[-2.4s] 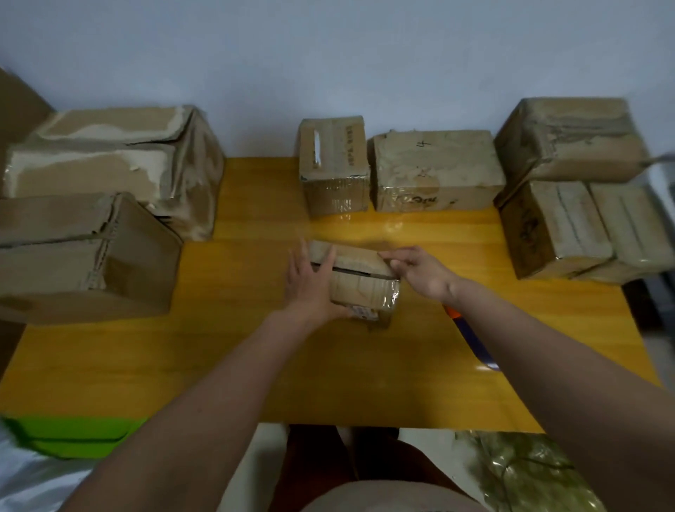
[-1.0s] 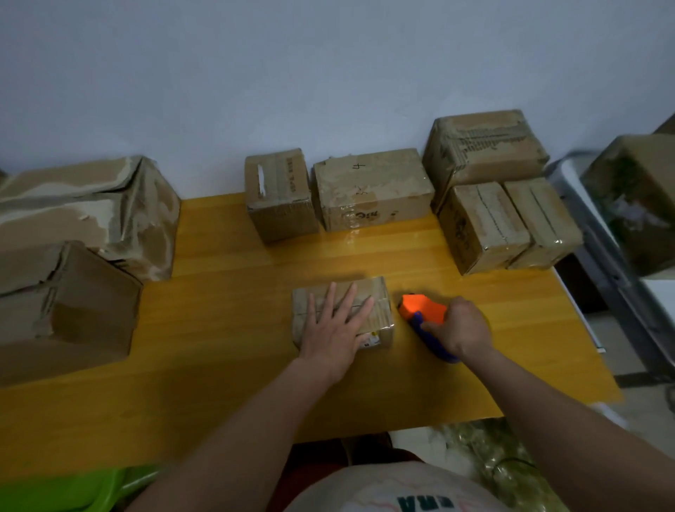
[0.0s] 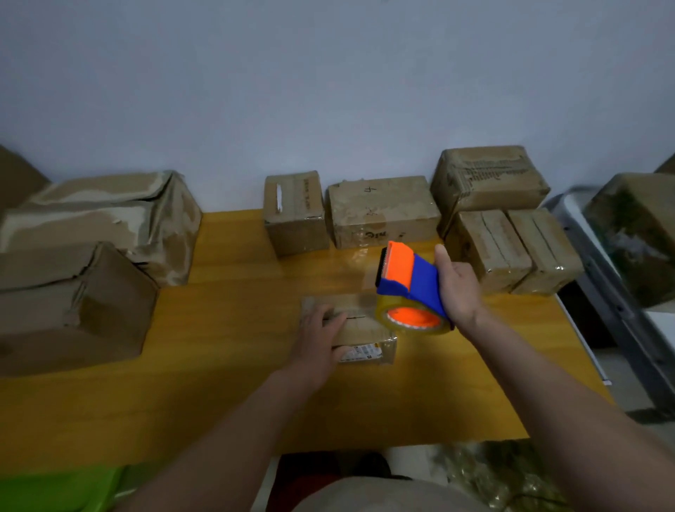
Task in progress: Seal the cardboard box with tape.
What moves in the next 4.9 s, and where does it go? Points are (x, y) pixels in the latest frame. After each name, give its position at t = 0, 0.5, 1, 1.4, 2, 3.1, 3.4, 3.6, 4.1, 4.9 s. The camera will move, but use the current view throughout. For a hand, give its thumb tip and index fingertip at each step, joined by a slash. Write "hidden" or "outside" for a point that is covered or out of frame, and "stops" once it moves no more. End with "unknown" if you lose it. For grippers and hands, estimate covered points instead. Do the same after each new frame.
small cardboard box with white label: (350, 329) (351, 335) (351, 335) (351, 335) (351, 335) (351, 333) (357, 333) (359, 334) (362, 325) (365, 325)
orange and blue tape dispenser: (415, 290) (390, 295) (382, 290) (363, 291) (346, 299) (346, 297) (350, 295) (351, 295) (399, 291) (405, 293)
left hand: (348, 344)/(345, 306) (322, 278)/(350, 297) (321, 289)/(322, 292) (285, 299)/(290, 306) (278, 312)/(281, 322) (342, 352)/(294, 302) (343, 357)/(311, 280) (344, 357)/(315, 286) (347, 355)/(319, 285) (375, 345)/(347, 283)
right hand: (437, 245)/(437, 284) (403, 250)/(411, 287) (374, 252)/(398, 282) (342, 266)/(381, 278) (334, 279)/(361, 282) (335, 279)/(358, 282) (338, 278)/(361, 282) (339, 283)/(363, 287) (380, 288)/(403, 286) (381, 294)/(405, 291)

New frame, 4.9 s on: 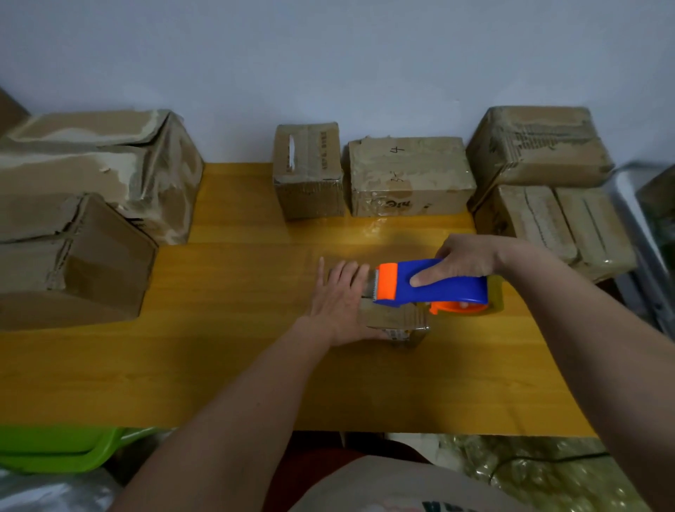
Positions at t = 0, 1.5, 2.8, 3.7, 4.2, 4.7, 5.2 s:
small cardboard box with white label: (381, 308) (350, 300) (339, 291) (331, 292) (334, 300) (346, 294) (349, 272)
orange and blue tape dispenser: (438, 286) (460, 295) (468, 292) (463, 307) stops
left hand: (391, 333)/(364, 260) (401, 332)/(386, 258) (397, 315)/(352, 239) (353, 314)/(330, 266) (335, 286)/(292, 264) (349, 265)/(341, 228) (371, 308)/(388, 278)
right hand: (407, 283)/(433, 279) (440, 295)/(458, 297) (451, 291)/(475, 307) (369, 273)/(376, 251) (366, 281)/(362, 288) (364, 293)/(369, 285) (432, 303)/(465, 304)

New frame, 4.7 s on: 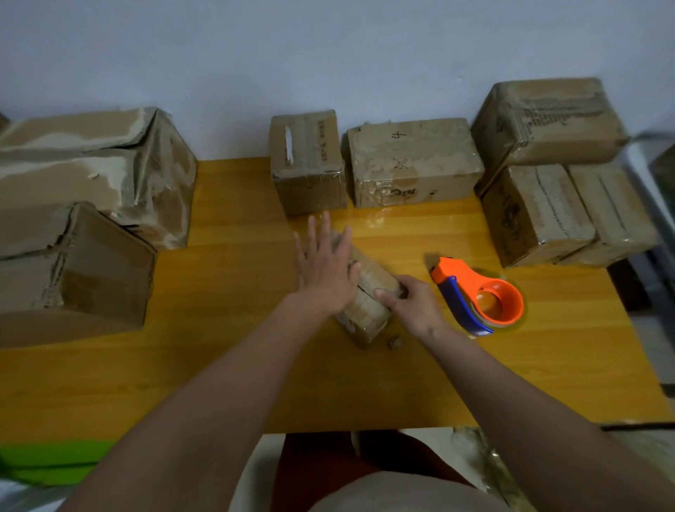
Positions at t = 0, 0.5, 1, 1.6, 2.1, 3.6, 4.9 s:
small cardboard box with white label: (356, 290) (358, 268) (347, 262) stops
orange and blue tape dispenser: (478, 297) (478, 291) (455, 277) (451, 300) (445, 333) (413, 287) (441, 295)
left hand: (358, 261)/(347, 222) (384, 304)/(400, 271) (380, 280)/(382, 256) (396, 251)/(408, 258) (341, 279)/(343, 282) (307, 321)/(279, 284) (375, 333)/(355, 276)
right hand: (376, 289)/(380, 280) (446, 294)/(480, 293) (461, 295)/(464, 289) (448, 315)/(448, 306) (437, 338)/(441, 328) (382, 291)/(405, 275) (415, 294)/(446, 273)

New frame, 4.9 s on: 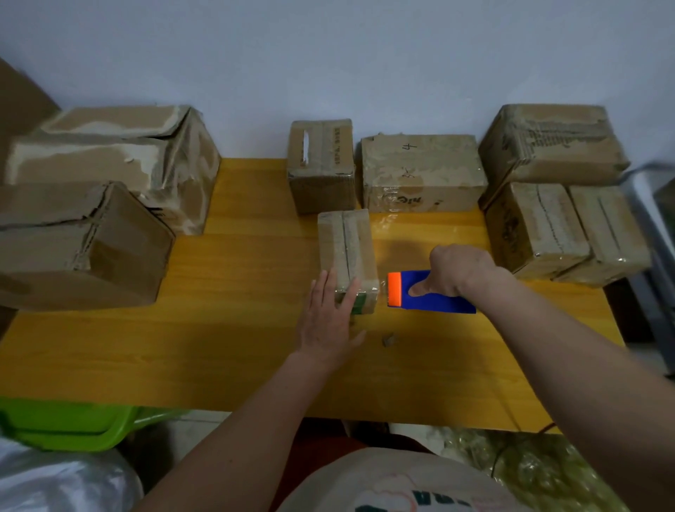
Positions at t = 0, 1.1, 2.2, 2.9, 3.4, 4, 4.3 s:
small cardboard box with white label: (348, 260) (322, 280) (324, 276) (322, 284) (323, 283) (322, 284) (314, 282)
orange and blue tape dispenser: (432, 291) (447, 304) stops
left hand: (369, 325)/(355, 270) (338, 313)/(337, 271) (362, 317)/(359, 246) (366, 316)/(344, 242) (361, 317)/(344, 243) (361, 309)/(338, 241) (357, 299)/(323, 237)
right hand: (409, 290)/(440, 272) (426, 303)/(459, 289) (379, 248)/(371, 257) (353, 270)/(372, 251) (370, 262)/(377, 245) (375, 253)/(364, 266) (356, 269)/(355, 269)

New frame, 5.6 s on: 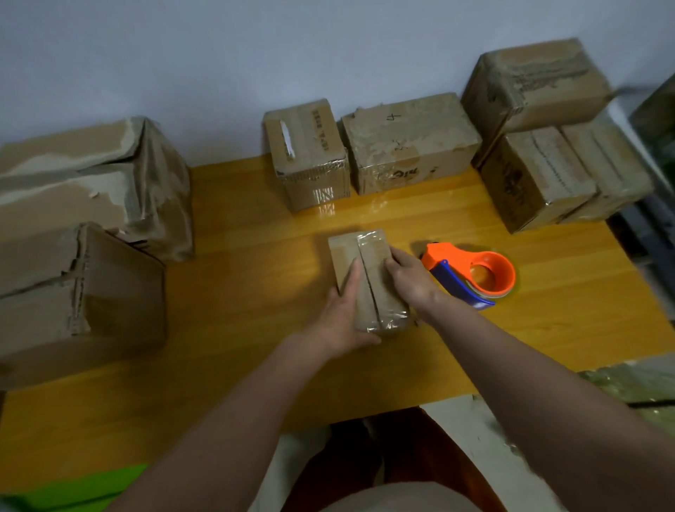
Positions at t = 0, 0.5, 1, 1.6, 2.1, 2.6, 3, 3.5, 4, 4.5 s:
small cardboard box with white label: (369, 282) (378, 247) (387, 248) (384, 252) (384, 252) (384, 252) (384, 252) (384, 252) (383, 246) (378, 246)
orange and blue tape dispenser: (470, 274) (470, 270) (475, 255) (517, 278) (519, 287) (529, 301) (500, 264) (474, 253) (473, 251) (517, 240)
left hand: (381, 341)/(355, 257) (398, 289)/(371, 235) (396, 231)/(375, 207) (434, 237)/(453, 248) (450, 263)/(455, 263) (385, 294)/(388, 295) (372, 290)/(379, 298) (361, 284)/(365, 292) (406, 292)/(385, 253) (416, 307)/(390, 259)
right hand: (388, 261)/(377, 248) (452, 293)/(478, 272) (490, 276)/(487, 276) (542, 294)/(510, 285) (544, 304)/(510, 291) (532, 311)/(509, 306) (476, 270)/(498, 263) (448, 264)/(462, 251) (449, 262)/(461, 249) (495, 250)/(508, 243)

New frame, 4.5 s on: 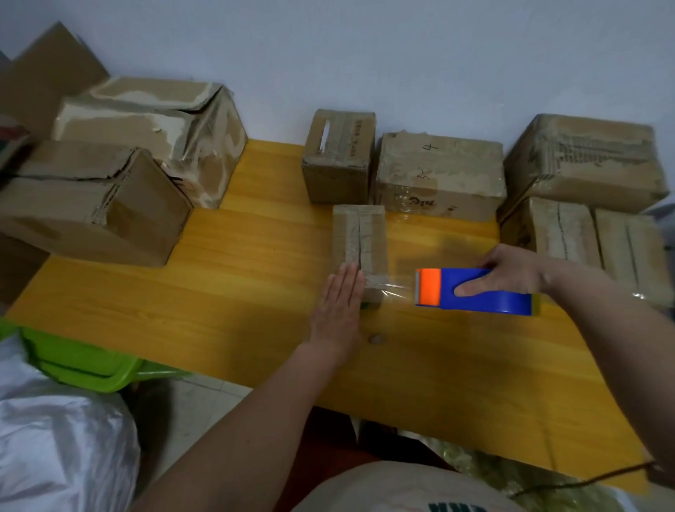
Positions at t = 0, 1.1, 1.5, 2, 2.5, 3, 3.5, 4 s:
small cardboard box with white label: (359, 253) (347, 249) (338, 254) (329, 263) (330, 266) (324, 263) stops
orange and blue tape dispenser: (476, 291) (464, 262) (453, 300) (457, 304) stops
left hand: (364, 319)/(356, 266) (381, 324)/(358, 264) (344, 292)/(360, 255) (358, 298)/(355, 247) (357, 294)/(348, 244) (349, 289)/(345, 222) (348, 293)/(337, 222) (340, 296)/(335, 221)
right hand: (450, 293)/(470, 293) (437, 259)/(462, 259) (435, 309)/(460, 303) (375, 280)/(370, 261) (382, 231)/(379, 249) (347, 268)/(367, 248) (366, 254)/(364, 243) (358, 240)/(353, 238)

